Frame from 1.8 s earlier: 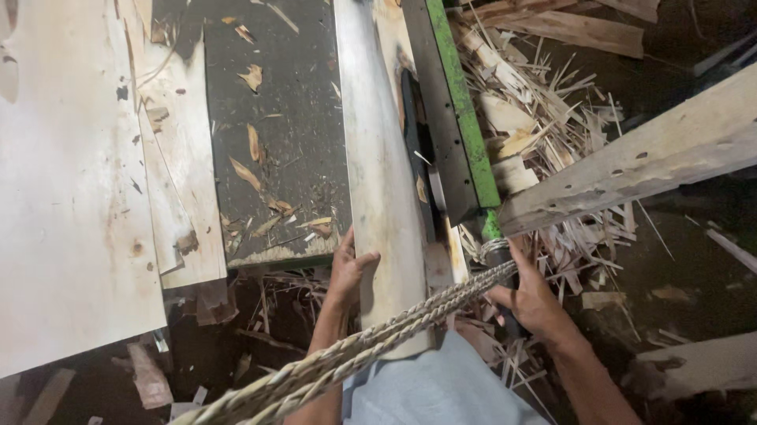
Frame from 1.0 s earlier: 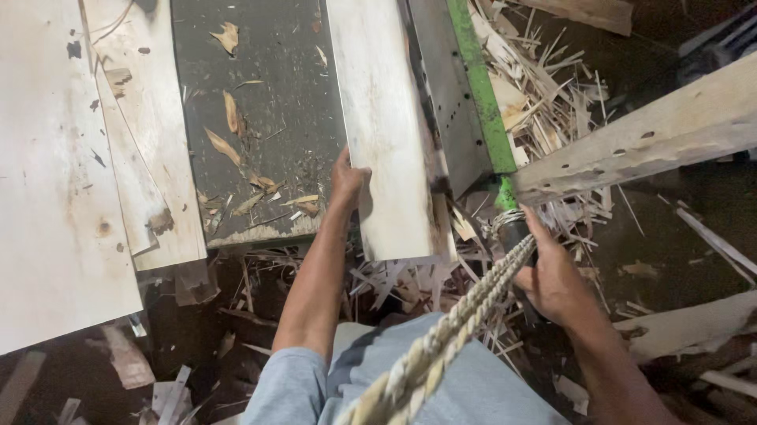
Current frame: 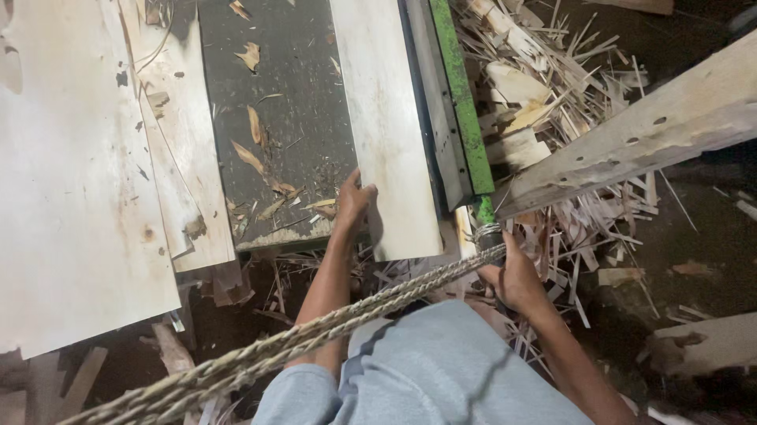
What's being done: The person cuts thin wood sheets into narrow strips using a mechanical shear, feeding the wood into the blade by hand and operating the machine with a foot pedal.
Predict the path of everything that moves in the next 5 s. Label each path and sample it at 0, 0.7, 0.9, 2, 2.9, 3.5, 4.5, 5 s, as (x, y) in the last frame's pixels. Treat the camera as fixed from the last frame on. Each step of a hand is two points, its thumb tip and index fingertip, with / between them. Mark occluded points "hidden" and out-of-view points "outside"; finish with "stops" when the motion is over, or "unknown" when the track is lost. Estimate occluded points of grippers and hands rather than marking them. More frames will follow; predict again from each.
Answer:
pale wood veneer sheet: (388, 124) (400, 127) (401, 120) (408, 121) (412, 123) (412, 119) (316, 186) (303, 179)
left hand: (371, 190)/(356, 172) (392, 198)/(378, 169) (394, 184)/(370, 154) (406, 167)/(384, 138) (407, 164)/(388, 136) (407, 163)/(392, 134) (291, 216)/(310, 223) (282, 200)/(287, 203)
right hand: (477, 266)/(489, 236) (467, 274)/(497, 216) (474, 272)/(491, 218) (469, 267)/(487, 226) stops

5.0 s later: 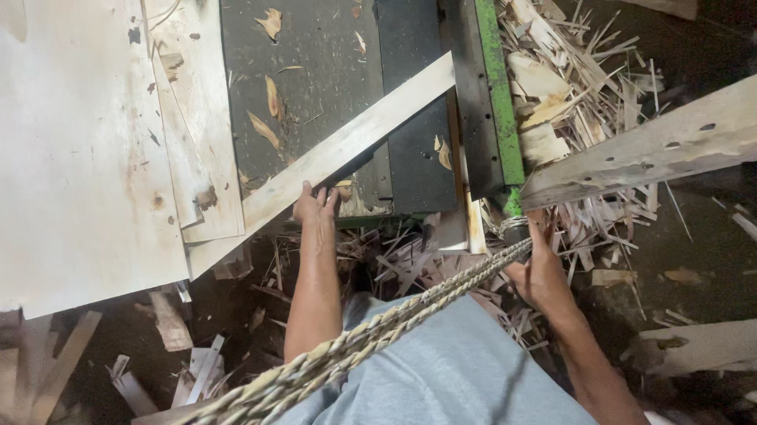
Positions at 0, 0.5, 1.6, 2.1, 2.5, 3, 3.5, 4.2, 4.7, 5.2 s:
green shear blade lever with black handle: (500, 97) (501, 98) (463, 102) (503, 94) (507, 101) (517, 109) (488, 53) (503, 94) stops
pale wood veneer sheet: (325, 162) (283, 179) (263, 127) (315, 124) (338, 154) (367, 152) (346, 172) (106, 228) hidden hidden
left hand: (304, 182)/(308, 186) (345, 187)/(340, 189) (252, 133)/(239, 127) (300, 139)/(274, 129) (318, 248)/(303, 243) (362, 239)/(363, 237) (366, 262)/(356, 244) (239, 301)/(219, 285) (309, 265)/(302, 253) (405, 273)/(405, 273)
right hand: (501, 259)/(517, 223) (504, 263)/(516, 225) (463, 262)/(477, 238) (502, 265)/(514, 239) (502, 261)/(519, 234) (499, 262)/(518, 239) (540, 251)/(509, 248) (299, 299)/(289, 282) (382, 277)/(385, 247) (440, 250)/(438, 247)

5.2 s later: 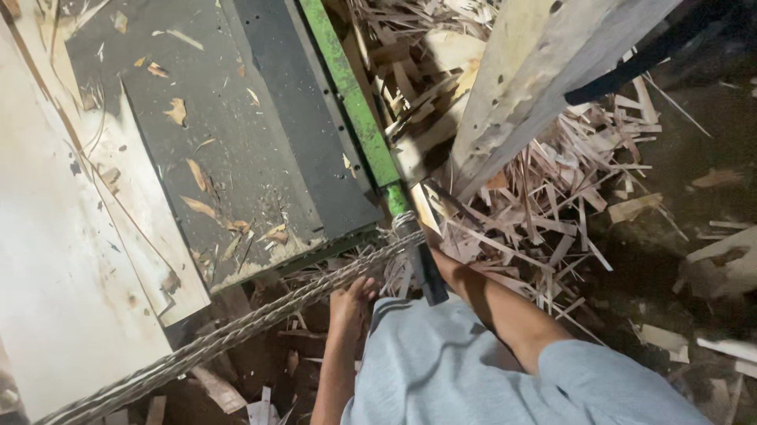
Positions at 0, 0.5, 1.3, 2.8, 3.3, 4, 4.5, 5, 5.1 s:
green shear blade lever with black handle: (349, 94) (349, 94) (349, 94) (349, 94) (355, 84) (347, 84) (354, 80) (341, 87) (335, 84)
pale veneer strip with orange-brown ends: hidden (408, 154) (351, 39) (325, 128) (317, 132) (327, 102) (326, 103) (309, 111) (293, 124)
left hand: (361, 279)/(366, 279) (363, 263)/(360, 254) (305, 189)/(295, 164) (373, 222)/(360, 206) (359, 233)/(342, 209) (358, 191)/(339, 163) (356, 177)/(336, 148) (339, 204)/(319, 175) (320, 243)/(308, 206)
right hand: (401, 245)/(402, 242) (446, 216)/(447, 199) (416, 179)/(410, 170) (412, 249)/(410, 244) (427, 246)/(417, 229) (419, 247)/(426, 204) (427, 242)/(439, 192) (416, 244)/(425, 207) (413, 242)/(420, 205)

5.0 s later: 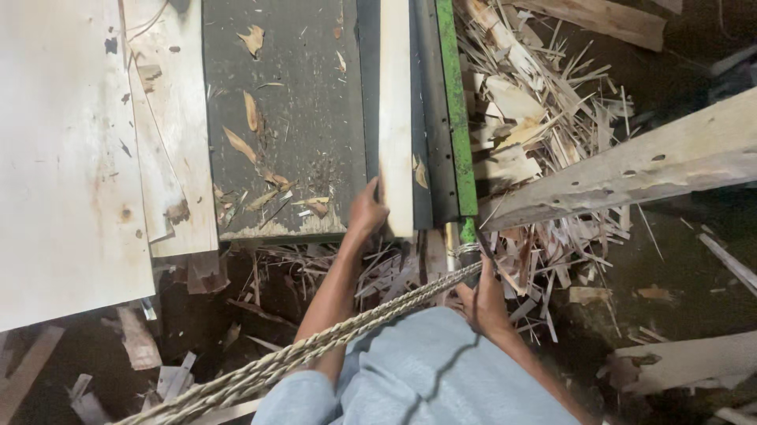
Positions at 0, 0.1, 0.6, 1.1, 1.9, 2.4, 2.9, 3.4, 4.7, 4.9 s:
green shear blade lever with black handle: (457, 112) (453, 108) (446, 97) (443, 106) (441, 125) (464, 141) (479, 161) (467, 86) stops
pale veneer strip with orange-brown ends: (395, 112) (376, 117) (323, 132) (272, 179) (246, 158) (278, 145) (275, 173) (285, 196) hidden hidden
left hand: (383, 210)/(373, 175) (350, 239)/(351, 199) (319, 187)/(285, 163) (234, 198)/(239, 185) (213, 148)/(222, 143) (266, 190)/(268, 180) (306, 254)/(314, 249) (324, 290)/(324, 282) outside outside
right hand: (458, 281)/(476, 251) (458, 279)/(475, 248) (448, 277)/(469, 246) (445, 280)/(469, 243) (441, 275)/(465, 247) (456, 289)/(476, 261) (457, 286)/(472, 265) (407, 313)/(401, 297) outside (104, 327)/(116, 310)

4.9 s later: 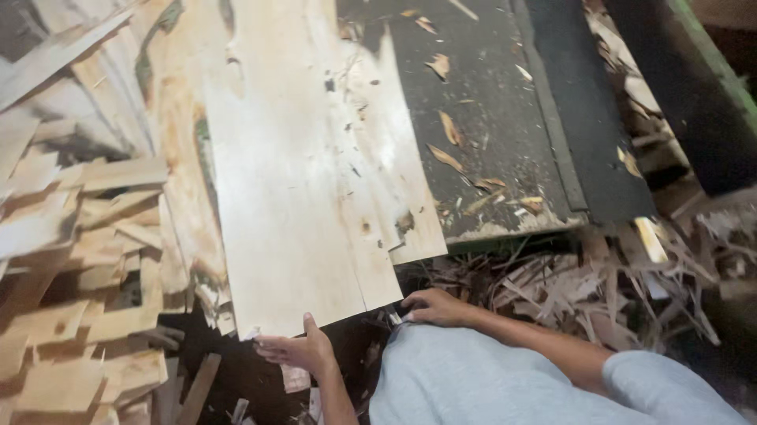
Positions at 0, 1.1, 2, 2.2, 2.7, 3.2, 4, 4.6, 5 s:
veneer piece with black and orange stain: hidden (634, 208) (670, 145) (646, 166) outside (661, 154) outside outside outside
left hand: (305, 312)/(256, 335) (514, 307)/(499, 297) (578, 300)/(561, 297) (598, 297)/(577, 295) (597, 298)/(583, 293) (607, 294)/(597, 293) (581, 300)/(573, 300) (568, 303)/(561, 302) (561, 274)/(553, 272)
right hand: (409, 317)/(403, 305) (653, 280)/(641, 275) (697, 226)/(684, 224) (675, 243)/(666, 246) outside/(744, 155) (681, 244)/(670, 243) outside/(743, 200) outside outside

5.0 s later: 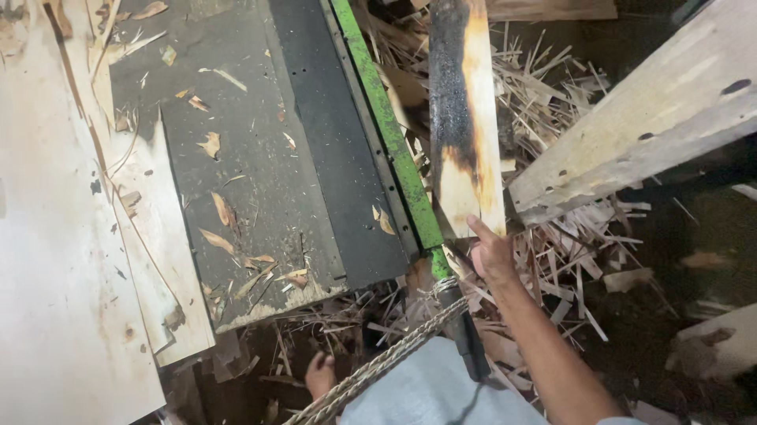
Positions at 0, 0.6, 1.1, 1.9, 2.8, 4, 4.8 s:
green shear blade lever with black handle: (388, 128) (388, 128) (388, 128) (388, 128) (388, 128) (438, 140) (435, 159)
veneer piece with black and orange stain: (464, 112) (447, 110) (416, 122) (311, 132) (280, 135) (364, 185) (372, 198)
left hand: (329, 346)/(330, 341) (403, 121)/(387, 94) (404, 129)/(392, 104) (343, 169)/(349, 152) (332, 220)/(339, 191) (365, 257)/(345, 237) (376, 286)/(363, 267)
right hand: (470, 219)/(474, 207) (497, 246)/(490, 234) (495, 255)/(495, 240) (404, 257)/(392, 227) (368, 280)/(399, 203) (494, 267)/(485, 252) (503, 285)/(471, 292)

